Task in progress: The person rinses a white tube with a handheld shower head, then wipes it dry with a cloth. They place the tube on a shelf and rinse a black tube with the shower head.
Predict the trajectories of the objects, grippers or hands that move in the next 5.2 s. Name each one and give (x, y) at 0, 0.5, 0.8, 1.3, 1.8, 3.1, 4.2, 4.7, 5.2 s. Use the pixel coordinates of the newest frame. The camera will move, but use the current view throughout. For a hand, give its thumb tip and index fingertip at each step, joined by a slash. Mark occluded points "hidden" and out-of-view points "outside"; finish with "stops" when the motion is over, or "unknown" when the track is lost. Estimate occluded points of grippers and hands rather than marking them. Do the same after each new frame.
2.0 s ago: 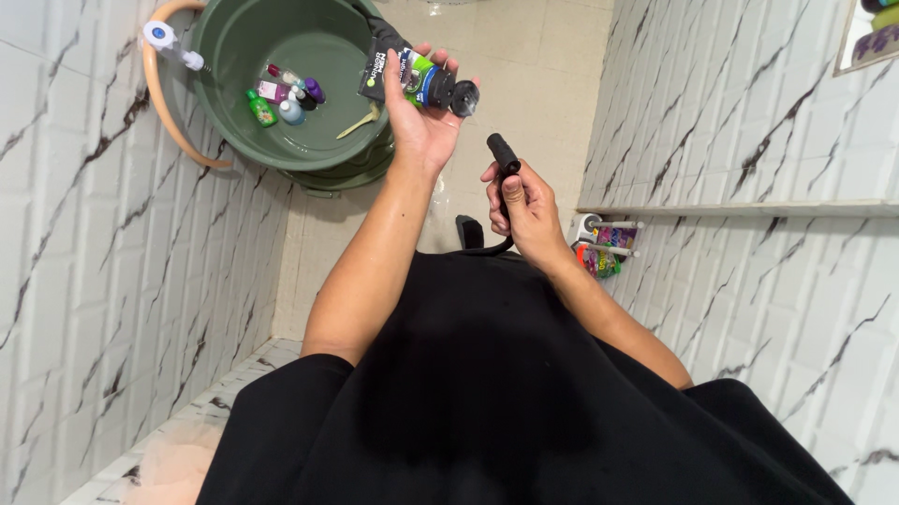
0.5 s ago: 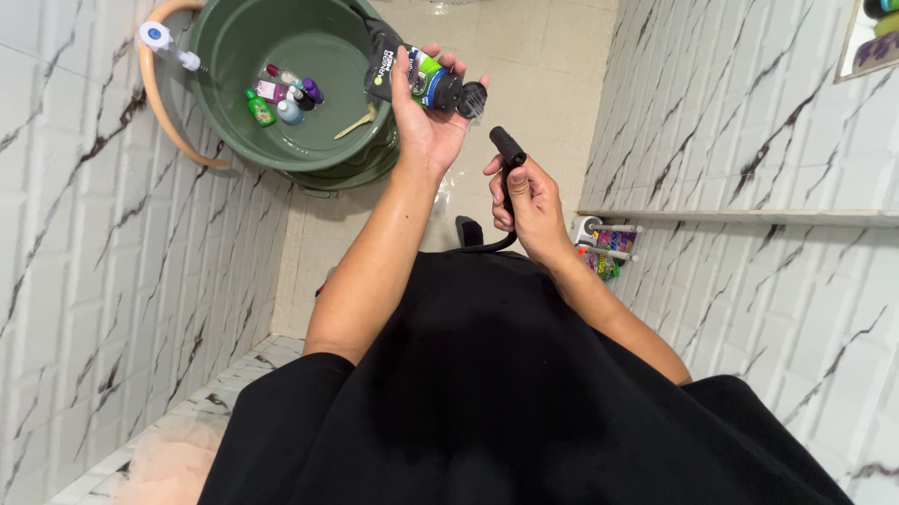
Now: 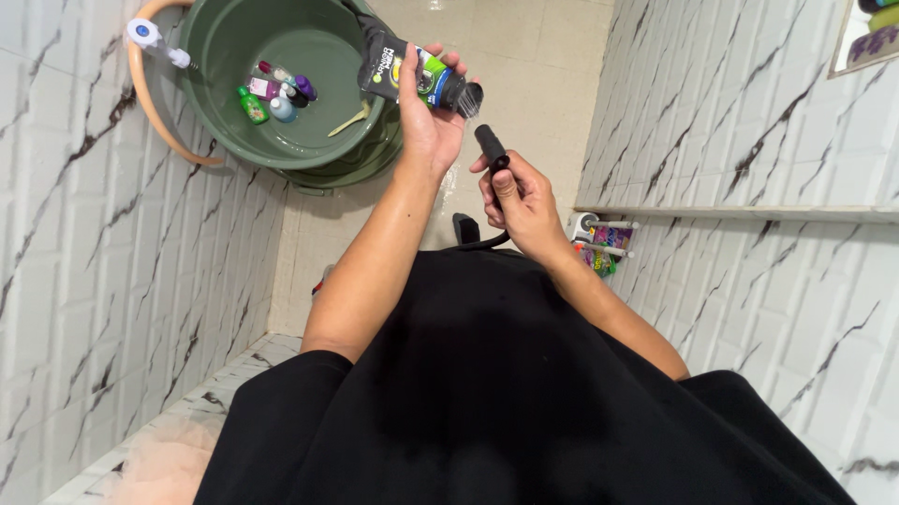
black Garnier Men face wash tube: (419, 76) (419, 79) (418, 78) (419, 79) (421, 79) (420, 89) (413, 71) (408, 41) (399, 59)
black handheld shower sprayer: (496, 160) (481, 165) (480, 156) (479, 157) (523, 154) (502, 156) (502, 142) stops
left hand: (408, 51)/(435, 50) (413, 54)/(436, 54) (417, 57)/(437, 55) (417, 56)/(439, 56) (393, 57)/(426, 47) (401, 67)/(420, 60) (423, 52)/(435, 36) (427, 20)/(437, 1) (392, 32)/(413, 15)
right hand: (503, 170)/(477, 170) (484, 175)/(466, 176) (483, 169)/(464, 169) (478, 166)/(462, 161) (529, 153)/(502, 143) (511, 159)/(481, 154) (509, 141)/(480, 137) stops

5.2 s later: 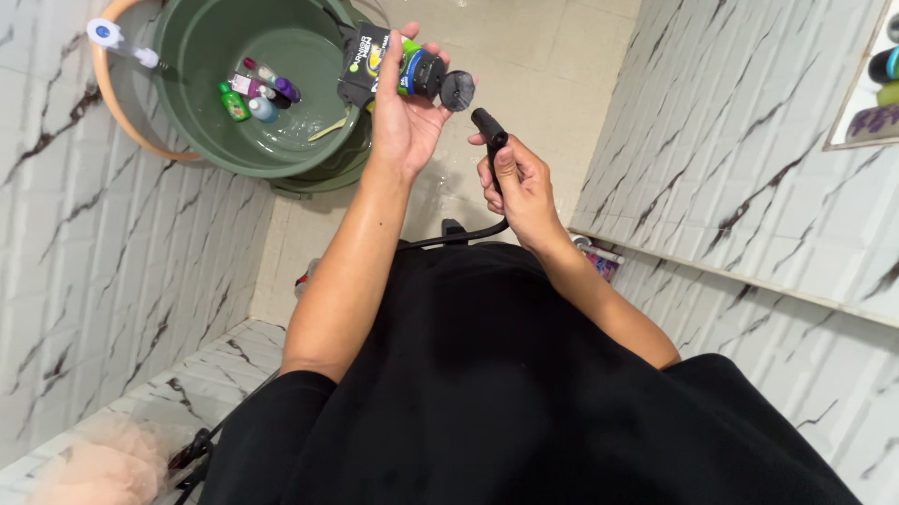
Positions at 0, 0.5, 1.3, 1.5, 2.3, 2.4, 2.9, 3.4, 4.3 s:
black Garnier Men face wash tube: (398, 67) (397, 69) (414, 67) (415, 71) (410, 69) (411, 71) (413, 72) stops
left hand: (391, 41)/(413, 27) (392, 44)/(413, 27) (423, 50)/(438, 29) (427, 56)/(442, 32) (420, 50)/(435, 27) stops

